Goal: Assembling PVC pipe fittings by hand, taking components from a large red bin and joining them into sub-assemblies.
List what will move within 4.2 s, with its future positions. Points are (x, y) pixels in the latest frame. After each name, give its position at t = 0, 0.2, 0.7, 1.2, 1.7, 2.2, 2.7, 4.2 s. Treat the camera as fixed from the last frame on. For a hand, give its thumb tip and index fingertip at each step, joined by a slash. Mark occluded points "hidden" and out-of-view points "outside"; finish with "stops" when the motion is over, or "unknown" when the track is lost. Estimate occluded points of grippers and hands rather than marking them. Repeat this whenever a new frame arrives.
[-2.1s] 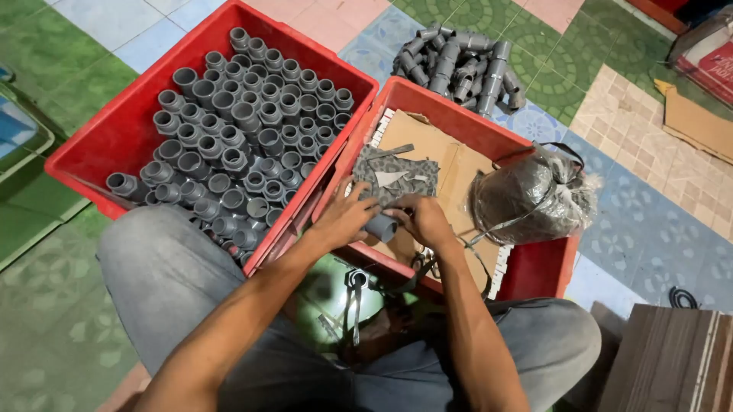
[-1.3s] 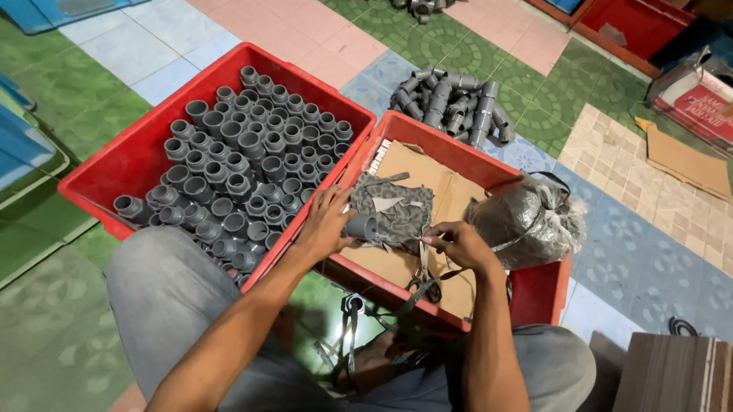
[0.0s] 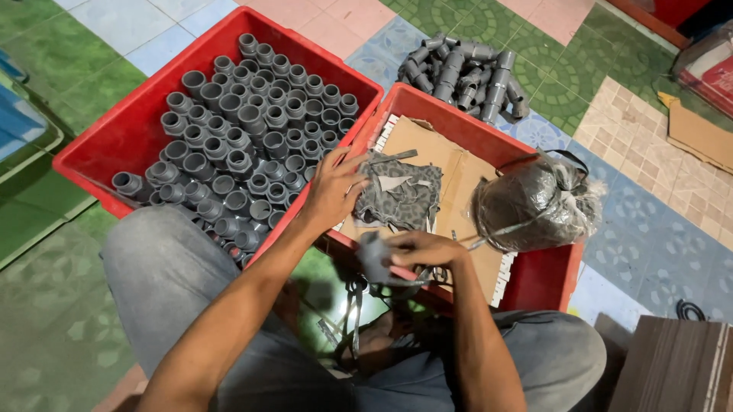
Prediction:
gray PVC adapter fitting: (373, 259) (328, 287) (315, 274) (304, 261) (343, 269) (355, 271) (354, 267) (367, 281)
long gray strap: (412, 282) (420, 279) (370, 212) (345, 232) (366, 209) (378, 214) (394, 210) (361, 226)
left hand: (367, 182)/(367, 179) (369, 175)/(369, 173) (372, 184)/(374, 178) (377, 187)/(374, 208) (370, 162)/(376, 166) (382, 184)/(382, 197) (375, 236)/(377, 242) (367, 181)/(370, 187)
right hand: (390, 259)/(379, 249) (367, 261)/(351, 244) (370, 212)/(358, 223) (376, 201)/(373, 197) (346, 234)/(348, 260) (361, 252)/(360, 244) (428, 175)/(408, 181) (347, 254)/(355, 257)

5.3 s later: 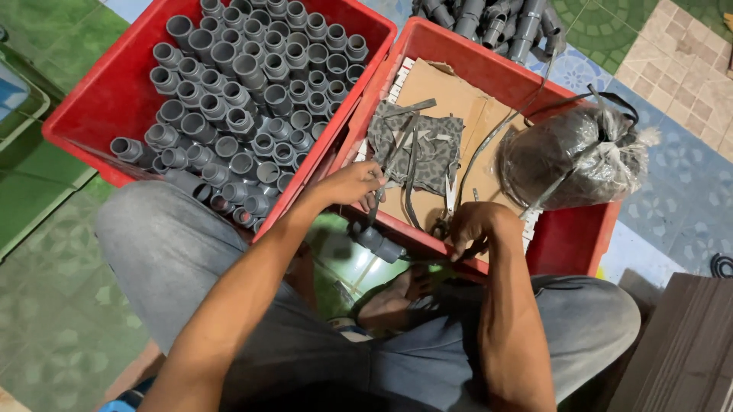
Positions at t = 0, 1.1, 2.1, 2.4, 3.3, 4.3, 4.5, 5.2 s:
long gray strap: (379, 195) (363, 191) (368, 206) (365, 201) (385, 182) (386, 216) (385, 210) (392, 190)
left hand: (385, 182)/(385, 183) (369, 125)/(385, 134) (384, 128)/(390, 146) (390, 130)/(392, 155) (392, 153)/(397, 166) (384, 151)/(391, 164) (374, 152)/(376, 159) (283, 176)/(272, 167)
right hand: (453, 262)/(449, 245) (385, 244)/(380, 229) (375, 269)/(376, 267) (386, 255)/(367, 256) (360, 196)/(359, 206) (355, 199)/(368, 219) (368, 176)/(373, 196) (291, 150)/(290, 141)

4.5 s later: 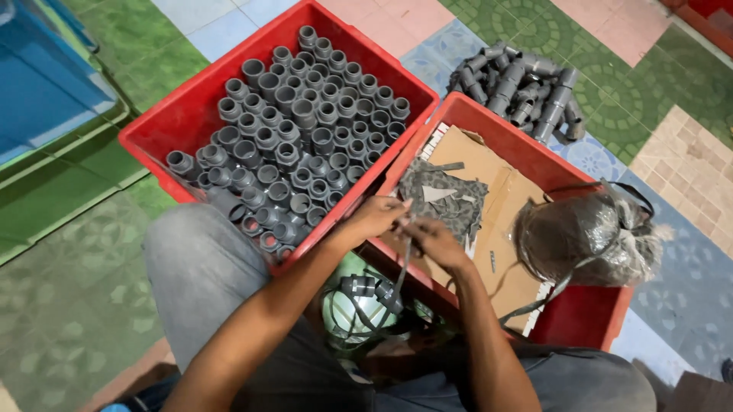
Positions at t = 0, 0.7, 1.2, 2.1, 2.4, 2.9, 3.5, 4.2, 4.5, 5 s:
gray PVC adapter fitting: hidden hidden hidden (380, 171) (398, 198) (396, 203) (393, 196) (413, 214) (417, 210) (414, 225)
long gray strap: (405, 256) (413, 238) (413, 238) (413, 238) (413, 238) (412, 261) (450, 235) (453, 281) stops
left hand: (410, 202)/(409, 209) (313, 208)/(304, 198) (309, 188)/(310, 187) (385, 207)/(373, 152) (383, 216)/(397, 183) (382, 213)/(394, 183) (382, 209)/(392, 179) (400, 229)/(413, 197) (391, 222)/(395, 174) (389, 180)/(392, 180)
right hand: (402, 223)/(403, 242) (329, 186)/(329, 178) (322, 164)/(325, 173) (386, 193)/(393, 153) (392, 212)/(403, 173) (414, 212)/(416, 215) (437, 226)/(439, 216) (401, 236)/(429, 190) (408, 226)/(420, 213) (412, 252)/(411, 228)

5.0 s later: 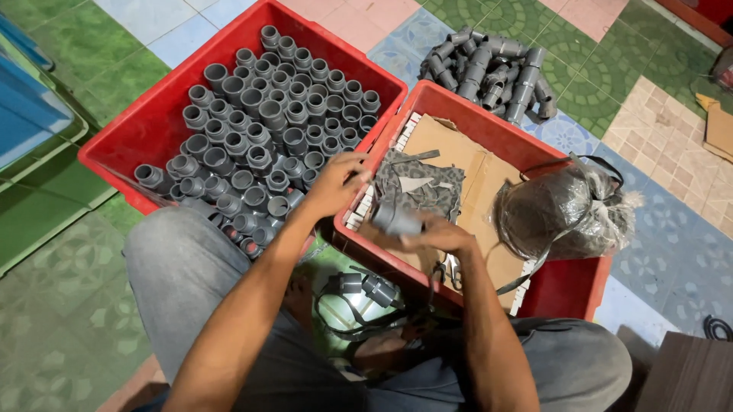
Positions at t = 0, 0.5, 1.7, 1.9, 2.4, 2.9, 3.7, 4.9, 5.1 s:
gray PVC adapter fitting: (396, 220) hidden (340, 265) (340, 265) (340, 265) (340, 265) (340, 265) hidden hidden
long gray strap: (434, 280) (379, 252) (429, 266) (431, 252) (480, 227) stops
leopard-print cloth: (421, 188) (421, 188) (421, 188) (421, 188) (421, 188) (421, 188) (421, 188) (417, 189) (444, 192)
left hand: (366, 176)/(369, 176) (380, 162)/(383, 168) (347, 190)/(349, 190) (317, 182)/(312, 182) (263, 186)/(245, 177) (268, 174)/(248, 165) (381, 219)/(388, 200) (411, 230)/(387, 205) (405, 226)/(384, 220)
right hand: (395, 247)/(393, 223) (381, 217)/(382, 231) (414, 250)/(441, 241) (400, 199)/(430, 184) (272, 173)/(276, 153) (259, 170)/(262, 146) (406, 202)/(406, 204) (405, 222)/(405, 220) (421, 202)/(428, 207)

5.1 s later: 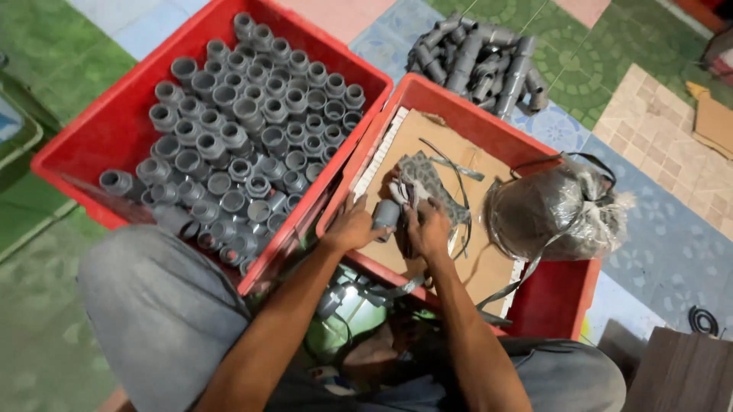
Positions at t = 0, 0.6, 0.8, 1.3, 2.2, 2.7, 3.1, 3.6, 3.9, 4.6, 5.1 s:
gray PVC adapter fitting: (385, 217) (377, 210) (379, 209) (382, 213) (377, 227) (375, 227) (381, 228) (382, 230) (377, 232) (374, 218) (391, 226)
long gray strap: (467, 235) (467, 235) (467, 235) (467, 235) (438, 235) (426, 241) (401, 231) (412, 231) (424, 244) (419, 241) hidden
leopard-print cloth: (428, 197) (415, 209) (415, 209) (418, 206) (407, 216) (407, 216) (414, 213) (407, 211) stops
left hand: (389, 233)/(368, 226) (373, 220)/(366, 207) (388, 233)/(366, 205) (387, 231)/(368, 218) (374, 247)/(369, 217) (375, 246)/(371, 216) (377, 247)/(374, 215) (376, 246)/(374, 215) (366, 245)/(367, 216) (365, 236)/(366, 198) (375, 231)/(377, 209)
right hand: (405, 207)/(412, 212) (399, 213)/(409, 215) (401, 211)/(409, 216) (400, 211)/(407, 210) (438, 248)/(441, 241) (433, 247)/(434, 249) (392, 215)/(399, 211) (398, 226)/(406, 210) (416, 240)/(418, 233) (419, 239)/(420, 227) (384, 259)/(408, 191)

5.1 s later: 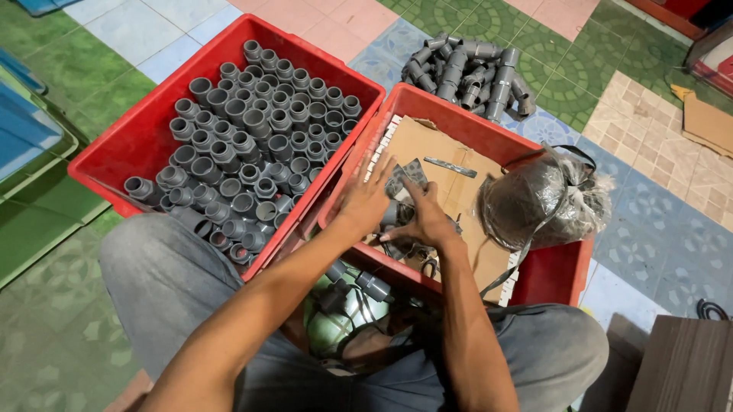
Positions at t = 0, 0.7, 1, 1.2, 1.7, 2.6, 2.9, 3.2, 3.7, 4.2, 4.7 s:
gray PVC adapter fitting: (388, 212) (392, 206) (396, 199) (364, 287) hidden hidden hidden (302, 270) (310, 272) (307, 257) (323, 210)
left hand: (374, 219)/(376, 199) (368, 191)/(367, 184) (359, 197)/(368, 188) (374, 163)/(379, 160) (372, 225)/(366, 229) (292, 273)/(294, 273) (296, 287)/(292, 286) (296, 285)/(292, 290) (313, 266)/(292, 265) (332, 253)/(297, 259) (339, 211)/(331, 225)
right hand: (382, 241)/(402, 180) (392, 229)/(402, 203) (390, 222)/(400, 202) (392, 239)/(376, 231) (378, 247)/(380, 231) (315, 283)/(318, 279) (307, 292)/(316, 289) (300, 287)/(311, 285) (298, 288)/(309, 276) (297, 277)/(314, 259) (325, 248)/(327, 219)

